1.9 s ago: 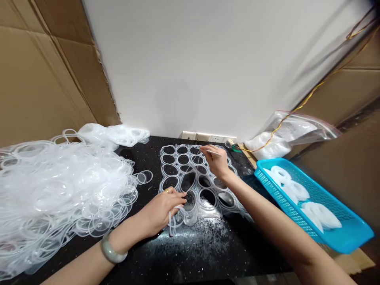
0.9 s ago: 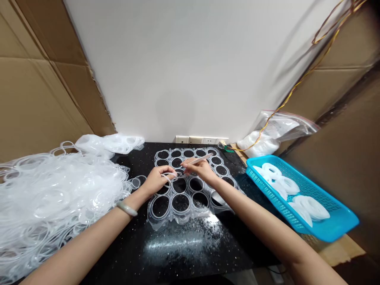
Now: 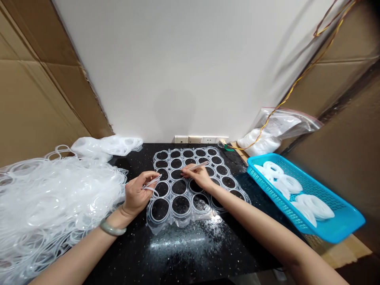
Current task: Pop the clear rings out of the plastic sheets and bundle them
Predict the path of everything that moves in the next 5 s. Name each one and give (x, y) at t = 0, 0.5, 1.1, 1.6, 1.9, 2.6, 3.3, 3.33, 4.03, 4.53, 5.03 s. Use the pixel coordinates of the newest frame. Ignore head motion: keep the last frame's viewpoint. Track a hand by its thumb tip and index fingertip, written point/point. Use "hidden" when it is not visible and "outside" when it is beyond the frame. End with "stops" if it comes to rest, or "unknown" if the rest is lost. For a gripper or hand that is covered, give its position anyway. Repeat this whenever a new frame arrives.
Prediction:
bundle of clear rings: (151, 187) (168, 196) (168, 198) (168, 198) (168, 198) (168, 189) (171, 186) stops
thin flat metal tool: (198, 165) (187, 167) (187, 168) (188, 169) (186, 179) (194, 141) (185, 156) (185, 156) (185, 159) (181, 167) (184, 138)
left hand: (156, 179)/(158, 175) (173, 188)/(177, 191) (172, 188)/(178, 190) (172, 188)/(179, 187) (172, 188)/(177, 191) (171, 180)/(175, 183) (172, 178)/(176, 179) stops
right hand: (183, 170)/(183, 171) (177, 174)/(178, 175) (177, 175)/(178, 177) (177, 176)/(177, 178) (177, 179)/(175, 180) (184, 146)/(185, 148) (174, 164)/(176, 166) (174, 164)/(176, 166) (175, 166)/(175, 167) (174, 167)/(172, 169) (179, 139)/(176, 141)

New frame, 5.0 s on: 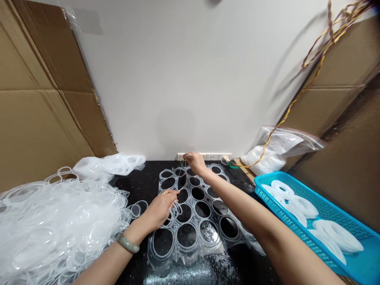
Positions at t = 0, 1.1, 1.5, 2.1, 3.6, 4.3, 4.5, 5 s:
bundle of clear rings: (175, 210) (191, 204) (205, 211) (201, 218) (192, 251) (201, 253) (205, 274) (204, 279)
thin flat metal tool: (189, 156) (236, 175) (246, 181) (238, 186) (223, 215) (222, 221) (223, 222) (224, 226)
left hand: (175, 201)/(181, 200) (202, 195)/(205, 189) (215, 198)/(219, 201) (209, 204)/(217, 204) (203, 233)/(211, 230) (202, 241)/(215, 236) (210, 263)/(222, 260) (214, 259)/(220, 261)
right hand: (183, 157)/(181, 159) (220, 185)/(214, 184) (231, 185)/(224, 185) (225, 193)/(219, 193) (212, 235)/(212, 231) (213, 235)/(212, 237) (213, 235)/(213, 240) (213, 237)/(211, 240)

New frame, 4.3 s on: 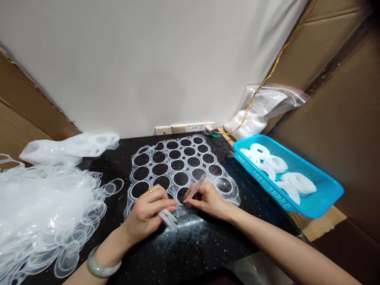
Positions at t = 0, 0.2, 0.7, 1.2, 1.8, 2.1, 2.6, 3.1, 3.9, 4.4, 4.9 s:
bundle of clear rings: (169, 219) (175, 234) (174, 237) (172, 236) (170, 220) (171, 217) (173, 215) (170, 217) (169, 213) (166, 204) (161, 207)
thin flat metal tool: (195, 188) (196, 189) (197, 193) (195, 186) (194, 162) (194, 165) (190, 173) (187, 190) (222, 128) (192, 164) (187, 154)
left hand: (171, 209)/(183, 203) (181, 225)/(192, 221) (185, 221)/(191, 221) (183, 223)/(182, 230) (179, 205)/(181, 209) (176, 199)/(180, 202) (174, 202)/(181, 202) (175, 201)/(181, 204) (174, 198)/(181, 198) (183, 195)/(184, 177) (168, 187)/(169, 191)
right hand: (185, 201)/(185, 203) (185, 201)/(186, 205) (185, 203)/(184, 206) (188, 185)/(186, 187) (182, 172)/(183, 173) (180, 177)/(180, 179) (179, 183)/(179, 184) (181, 188)/(179, 190) (206, 133)/(205, 138) (182, 183)/(180, 184) (174, 166)/(178, 166)

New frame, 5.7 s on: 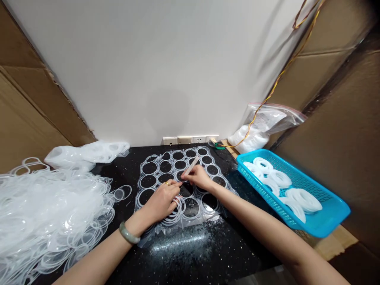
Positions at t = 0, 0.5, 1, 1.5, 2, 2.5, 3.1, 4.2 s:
bundle of clear rings: (174, 210) (173, 210) (173, 211) (176, 192) stops
thin flat metal tool: (191, 167) (188, 177) (214, 136) (197, 148) (188, 157) (188, 158) (182, 162) (183, 157)
left hand: (178, 196)/(181, 198) (177, 197)/(180, 199) (177, 196)/(180, 198) (176, 182)/(178, 184) (176, 183)/(178, 185) (175, 183)/(178, 185) (175, 182)/(174, 187) (174, 180)/(175, 184)
right hand: (181, 177)/(182, 178) (184, 177)/(181, 179) (201, 138)/(200, 141) (186, 154)/(185, 155) (178, 166)/(179, 166) (178, 166)/(179, 166) (178, 165)/(176, 166) (176, 166)/(176, 166)

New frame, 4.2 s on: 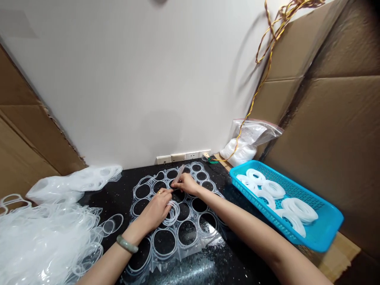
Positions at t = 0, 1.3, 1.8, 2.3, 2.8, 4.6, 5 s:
bundle of clear rings: (172, 213) hidden (182, 219) (193, 228) (196, 229) (199, 266) (201, 267)
thin flat metal tool: (178, 176) (204, 147) (210, 187) (227, 196) (233, 199) (222, 231) (222, 178)
clear plastic sheet with ring holes: (175, 211) (180, 211) (180, 209) (180, 209) (180, 209) (180, 209) (184, 210)
right hand: (172, 186)/(171, 186) (196, 150)/(194, 152) (194, 208)/(191, 207) (210, 217)/(205, 214) (218, 217)/(210, 216) (213, 228)/(208, 230) (216, 179)/(212, 181)

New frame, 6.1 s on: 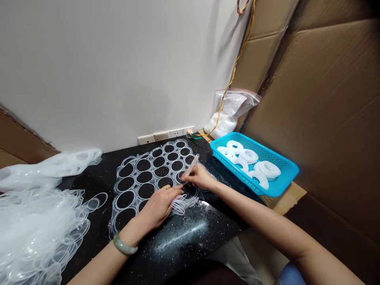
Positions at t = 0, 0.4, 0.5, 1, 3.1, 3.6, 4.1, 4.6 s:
bundle of clear rings: (180, 206) (179, 205) (179, 206) (179, 205) (171, 195) (171, 195) (167, 183) (164, 170)
thin flat metal tool: (191, 167) (191, 168) (191, 168) (185, 176) hidden (193, 119) (179, 146) (178, 146)
left hand: (174, 198)/(185, 195) (176, 196)/(186, 193) (176, 197)/(186, 193) (174, 198)/(186, 192) (169, 185)/(181, 181) (169, 186)/(181, 180) (170, 171)/(168, 157) (165, 165)/(172, 166)

